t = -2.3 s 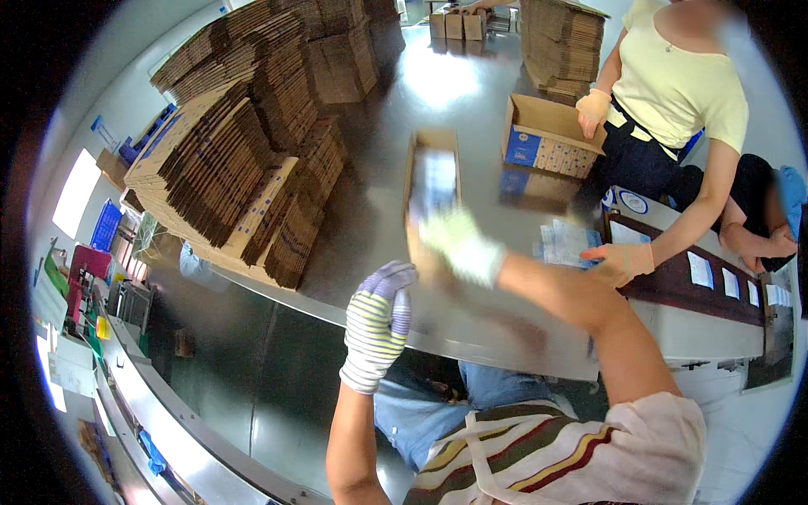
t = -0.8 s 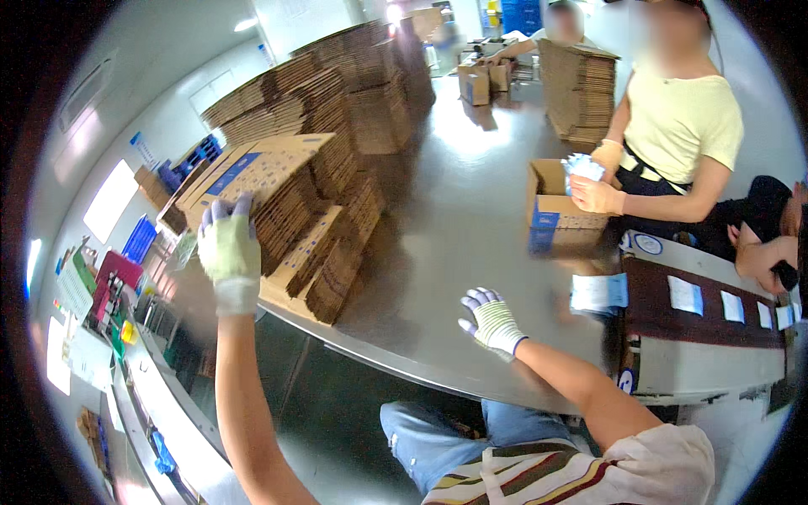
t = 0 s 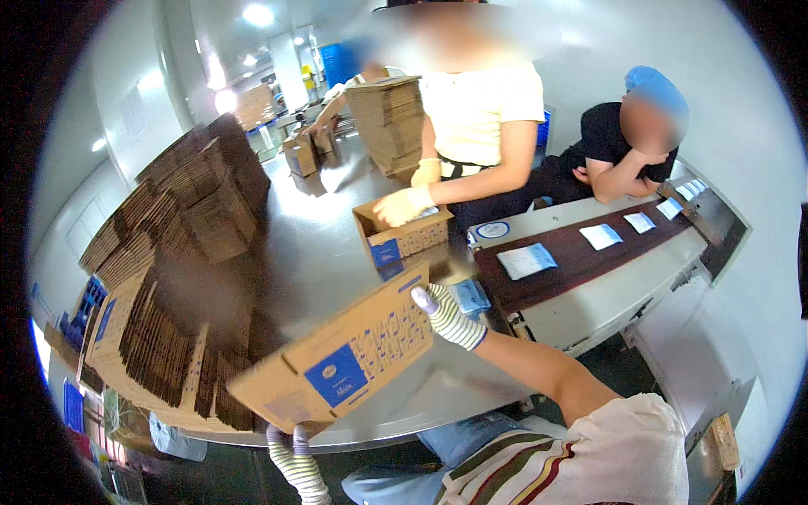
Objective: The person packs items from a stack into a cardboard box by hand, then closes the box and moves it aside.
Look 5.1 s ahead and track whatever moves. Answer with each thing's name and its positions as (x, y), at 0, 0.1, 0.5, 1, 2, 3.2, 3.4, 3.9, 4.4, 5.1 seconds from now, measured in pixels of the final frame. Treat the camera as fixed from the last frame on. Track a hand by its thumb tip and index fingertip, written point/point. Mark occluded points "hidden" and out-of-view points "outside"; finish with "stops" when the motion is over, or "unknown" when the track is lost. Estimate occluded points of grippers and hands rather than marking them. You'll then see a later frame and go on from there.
cardboard box with blue label: (338, 356) (366, 374) (375, 389) (347, 381) (334, 370) (336, 394) (340, 393) (325, 377) (315, 378) (314, 379)
left hand: (300, 428)/(285, 415) (297, 417)/(282, 405) (281, 410)/(257, 402) (316, 430)/(297, 389) (357, 369)/(341, 366) (355, 457)/(354, 450) (310, 465)/(278, 438) (372, 434)/(351, 436) (375, 421)/(351, 428) (356, 420)/(349, 423)
right hand: (415, 291)/(400, 289) (418, 303)/(407, 303) (397, 337)/(391, 330) (378, 363)/(374, 339) (367, 355)/(365, 347) (347, 425)/(332, 403) (358, 435)/(350, 412) (336, 387)/(325, 371) (343, 399)/(333, 397) (343, 397)/(333, 397)

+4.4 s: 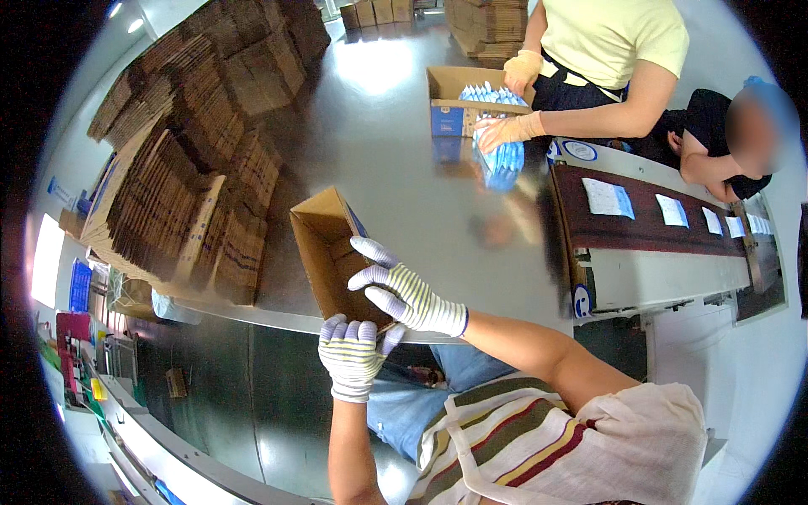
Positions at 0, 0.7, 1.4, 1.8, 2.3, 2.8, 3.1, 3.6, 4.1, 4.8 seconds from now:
cardboard box with blue label: (343, 263) (343, 262) (345, 264) (345, 266) (349, 267) (349, 267) (344, 270) (342, 273) (338, 251) (331, 278)
bunch of white and blue packets: hidden (531, 213) (531, 213) (531, 213) (531, 213) (531, 213) (514, 216) (486, 271) (360, 267) (333, 314)
left hand: (399, 327)/(371, 330) (379, 322)/(370, 324) (376, 321)/(369, 325) (372, 326)/(365, 329) (369, 334)/(364, 330) (368, 334)/(363, 332) (370, 327)/(366, 332) (365, 331)/(362, 333) (406, 324)/(406, 300) (326, 243)/(329, 244)
right hand: (372, 294)/(359, 289) (372, 291)/(359, 288) (372, 293)/(360, 288) (369, 301)/(354, 286) (504, 211)/(497, 201) (543, 179)/(531, 165) (527, 219)/(523, 198) (497, 255)/(480, 248) (400, 281)/(386, 221) (381, 319)/(346, 260)

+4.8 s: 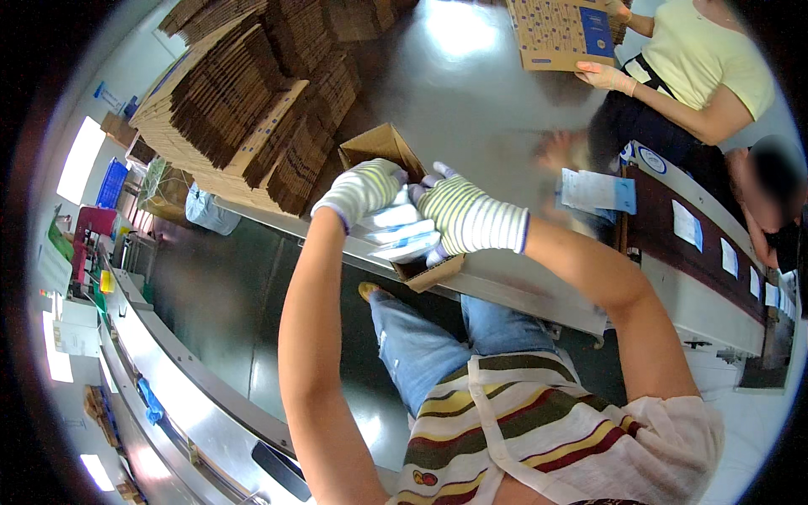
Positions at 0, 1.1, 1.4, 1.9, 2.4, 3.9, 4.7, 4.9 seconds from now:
cardboard box with blue label: (394, 202) (424, 200) (417, 201) (418, 198) (424, 198) (418, 196) (419, 206) (416, 210)
bunch of white and blue packets: (398, 230) (432, 264) (426, 267) (426, 271) (434, 267) stops
bunch of white and blue packets: (588, 198) (588, 198) (575, 197) (529, 228) (538, 193) (431, 258) stops
bunch of white and blue packets: hidden hidden hidden (604, 190) (604, 190) (604, 190) (582, 214) (549, 249)
left hand: (396, 169)/(397, 172) (430, 245)/(428, 231) (425, 245)/(420, 236) (430, 244)/(424, 234) (436, 244)/(428, 236) (438, 217)/(429, 201) stops
right hand: (433, 255)/(414, 189) (593, 167)/(592, 154) (583, 193)/(585, 180) (535, 245)/(529, 215) (527, 201)/(511, 178) (461, 270)/(458, 237) (577, 223)/(582, 196) (553, 267)/(556, 228)

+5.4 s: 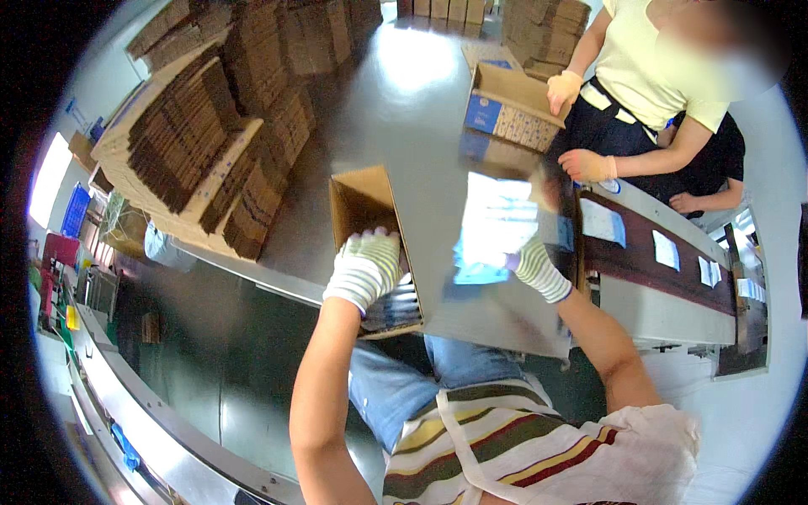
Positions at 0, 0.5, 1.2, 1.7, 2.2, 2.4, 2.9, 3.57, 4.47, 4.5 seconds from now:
cardboard box with blue label: (375, 250) (380, 270) (391, 257) (377, 251) (403, 109) (474, 20) stops
bunch of white and blue packets: (400, 292) (405, 300) (410, 301) (370, 254) hidden hidden hidden hidden hidden hidden
bunch of white and blue packets: (495, 227) (335, 202) (387, 220) (382, 217) (407, 87) (440, 31) hidden hidden hidden hidden
left hand: (400, 263)/(388, 244) (408, 269)/(398, 256) (413, 269)/(403, 262) (311, 308)/(319, 282) (354, 276)/(341, 257) (359, 277)/(347, 255) (346, 292)/(332, 279) (385, 358)/(380, 356) stops
right hand: (484, 255)/(471, 227) (362, 235)/(367, 196) (388, 226)/(387, 197) (376, 343)/(368, 288) (364, 154)/(349, 131) (387, 144)/(385, 113) (387, 286)/(389, 253) (335, 449)/(334, 439) outside outside

